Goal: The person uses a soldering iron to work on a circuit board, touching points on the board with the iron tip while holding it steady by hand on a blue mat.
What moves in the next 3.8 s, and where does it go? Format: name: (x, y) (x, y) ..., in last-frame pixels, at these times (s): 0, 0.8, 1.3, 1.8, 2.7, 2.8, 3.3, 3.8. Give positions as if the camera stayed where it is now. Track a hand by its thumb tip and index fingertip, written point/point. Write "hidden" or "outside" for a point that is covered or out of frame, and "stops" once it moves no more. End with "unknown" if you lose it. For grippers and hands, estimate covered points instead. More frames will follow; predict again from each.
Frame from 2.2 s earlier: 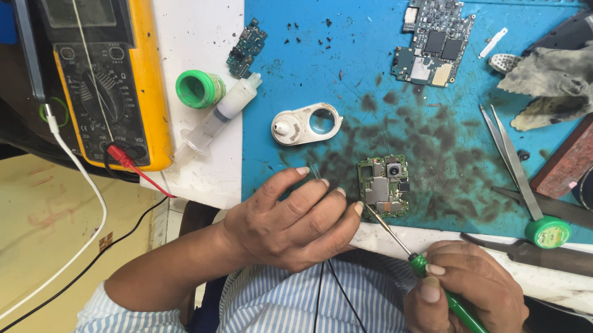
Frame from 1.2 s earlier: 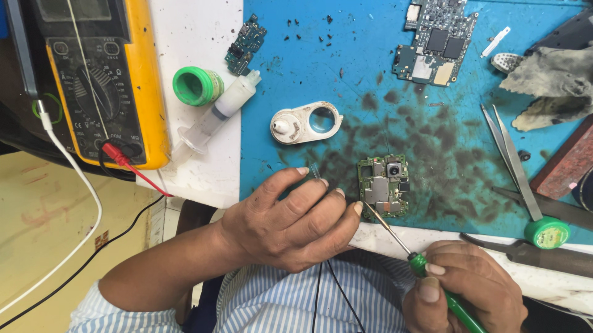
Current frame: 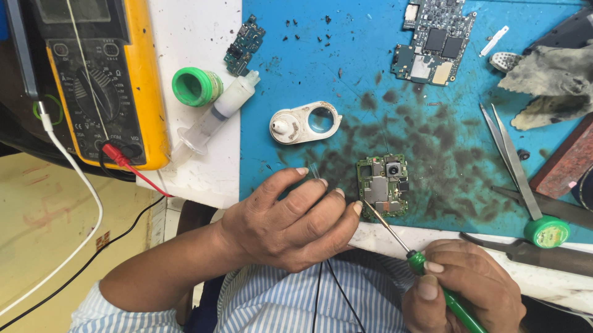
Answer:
green-handled screwdriver-like tool: (422, 267) (353, 225) (546, 20) (494, 115) (421, 249) (419, 257) (420, 267) (419, 264)
left hand: (347, 235)/(351, 208) (282, 236)/(271, 204) (250, 216)/(232, 190) (296, 183)/(284, 148) (349, 228)/(342, 195) (345, 234)/(344, 199) stops
right hand: (423, 267)/(440, 263) (348, 223)/(358, 194) (542, 40)/outside outside (417, 253)/(441, 239) (414, 261)/(437, 252) (418, 265)/(439, 263) (414, 264)/(437, 261)

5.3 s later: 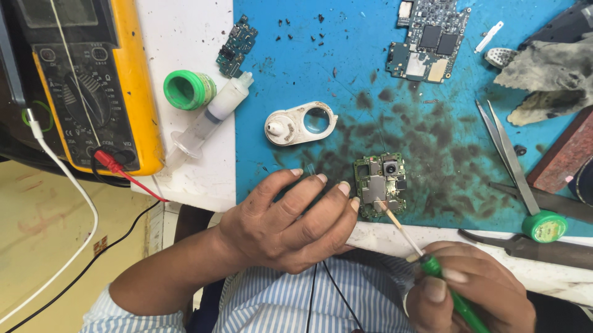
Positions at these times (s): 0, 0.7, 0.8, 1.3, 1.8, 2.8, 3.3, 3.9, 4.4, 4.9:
green-handled screwdriver-like tool: (435, 270) (426, 267) (425, 266) (423, 264) stops
right hand: (429, 268)/(451, 261) (421, 265)/(449, 260) (419, 264)/(448, 259) (414, 263)/(443, 257) (415, 261)/(444, 255) (413, 261)/(439, 259) stops

